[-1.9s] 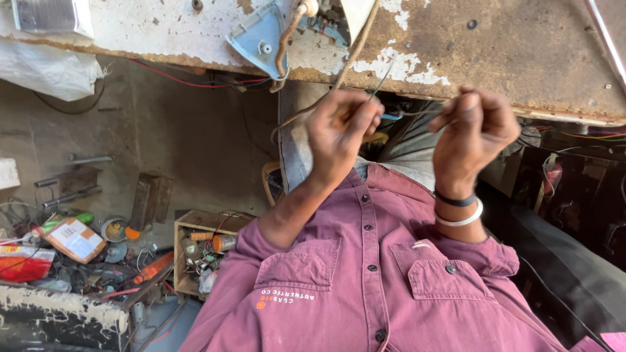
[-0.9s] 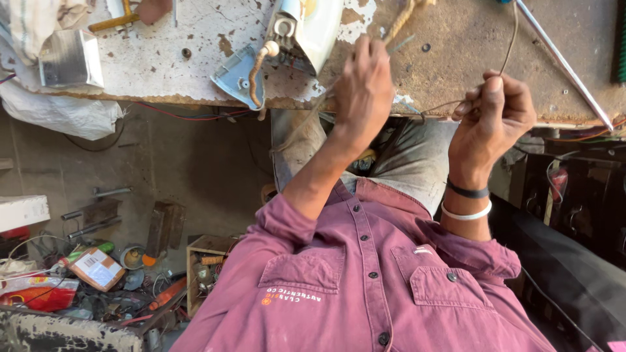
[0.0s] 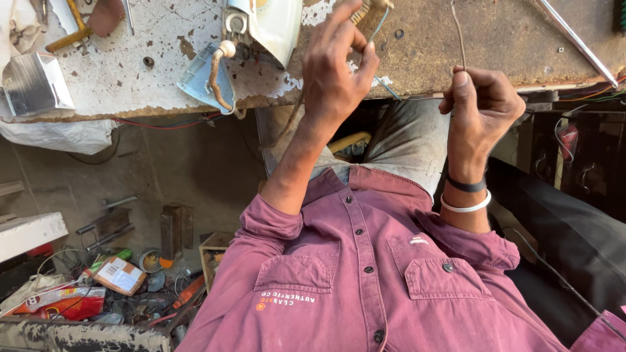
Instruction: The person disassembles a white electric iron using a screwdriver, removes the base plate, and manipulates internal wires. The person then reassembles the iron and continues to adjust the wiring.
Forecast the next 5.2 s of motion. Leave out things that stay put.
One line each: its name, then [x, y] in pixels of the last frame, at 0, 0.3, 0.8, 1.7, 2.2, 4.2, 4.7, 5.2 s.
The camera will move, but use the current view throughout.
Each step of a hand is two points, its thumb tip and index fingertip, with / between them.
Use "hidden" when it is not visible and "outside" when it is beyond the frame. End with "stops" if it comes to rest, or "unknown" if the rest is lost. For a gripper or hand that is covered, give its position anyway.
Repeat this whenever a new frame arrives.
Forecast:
brown test lead wire: [462, 47] [434, 41] [423, 28] [423, 21] [426, 14] outside outside [438, 4]
right hand: [459, 71]/[454, 77] [444, 57]/[443, 64] [440, 49]/[438, 49] [438, 38]/[435, 41] [443, 34]/[436, 37] [449, 21]/[443, 18] [456, 14]/[450, 10] [429, 20]/[431, 13]

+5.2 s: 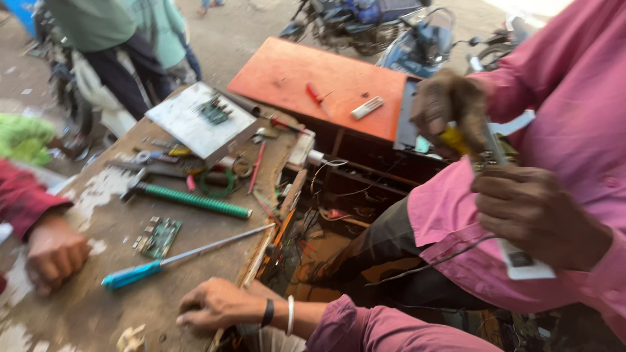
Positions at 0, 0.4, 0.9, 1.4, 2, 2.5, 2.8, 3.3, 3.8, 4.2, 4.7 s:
blue test lead wire: hidden hidden outside outside [224, 293] [236, 295] hidden hidden hidden hidden hidden
brown test lead wire: [182, 302] [186, 307] [192, 314] [236, 281] hidden hidden hidden hidden hidden hidden hidden
left hand: [162, 322]/[157, 337] outside outside outside [225, 306]/[239, 307] [239, 310]/[252, 315] [291, 295]/[293, 297] outside outside outside outside
right hand: [181, 317]/[184, 307] [210, 306]/[213, 305] [209, 308]/[215, 308] [251, 292]/[248, 293] [318, 241]/[316, 245] [344, 182]/[348, 184] [350, 276]/[353, 272] [318, 259]/[317, 261] outside outside outside

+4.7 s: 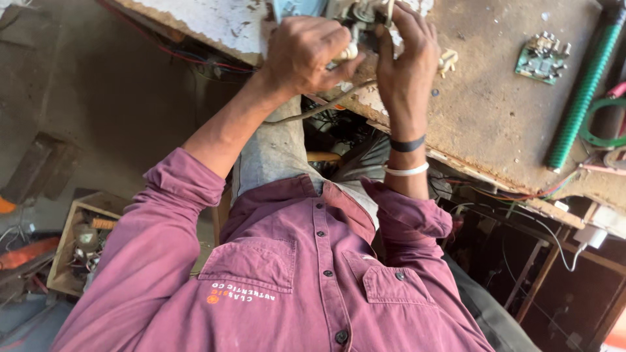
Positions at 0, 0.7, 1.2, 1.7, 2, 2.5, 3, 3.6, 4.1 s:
white electric iron: [370, 12] outside outside outside outside outside outside outside outside
braided power cord with plug: [318, 110] [322, 113] [321, 109] [333, 110] [339, 110] [342, 108] [342, 103] [336, 102] [331, 103]
left hand: [360, 55]/[337, 50] [332, 27]/[327, 28] [358, 43]/[323, 49] [339, 22]/[326, 6] [365, 40]/[362, 21] [371, 34]/[365, 18] [372, 30]/[360, 24] [366, 30]/[361, 25] [353, 42]/[353, 21]
right hand: [381, 25]/[385, 4] [387, 36]/[387, 3] [381, 36]/[392, 3] [493, 106]/[493, 93] [491, 127]/[490, 125] [482, 127]/[478, 120] [486, 114]/[485, 111] [500, 122]/[499, 119] [551, 155]/[558, 144]

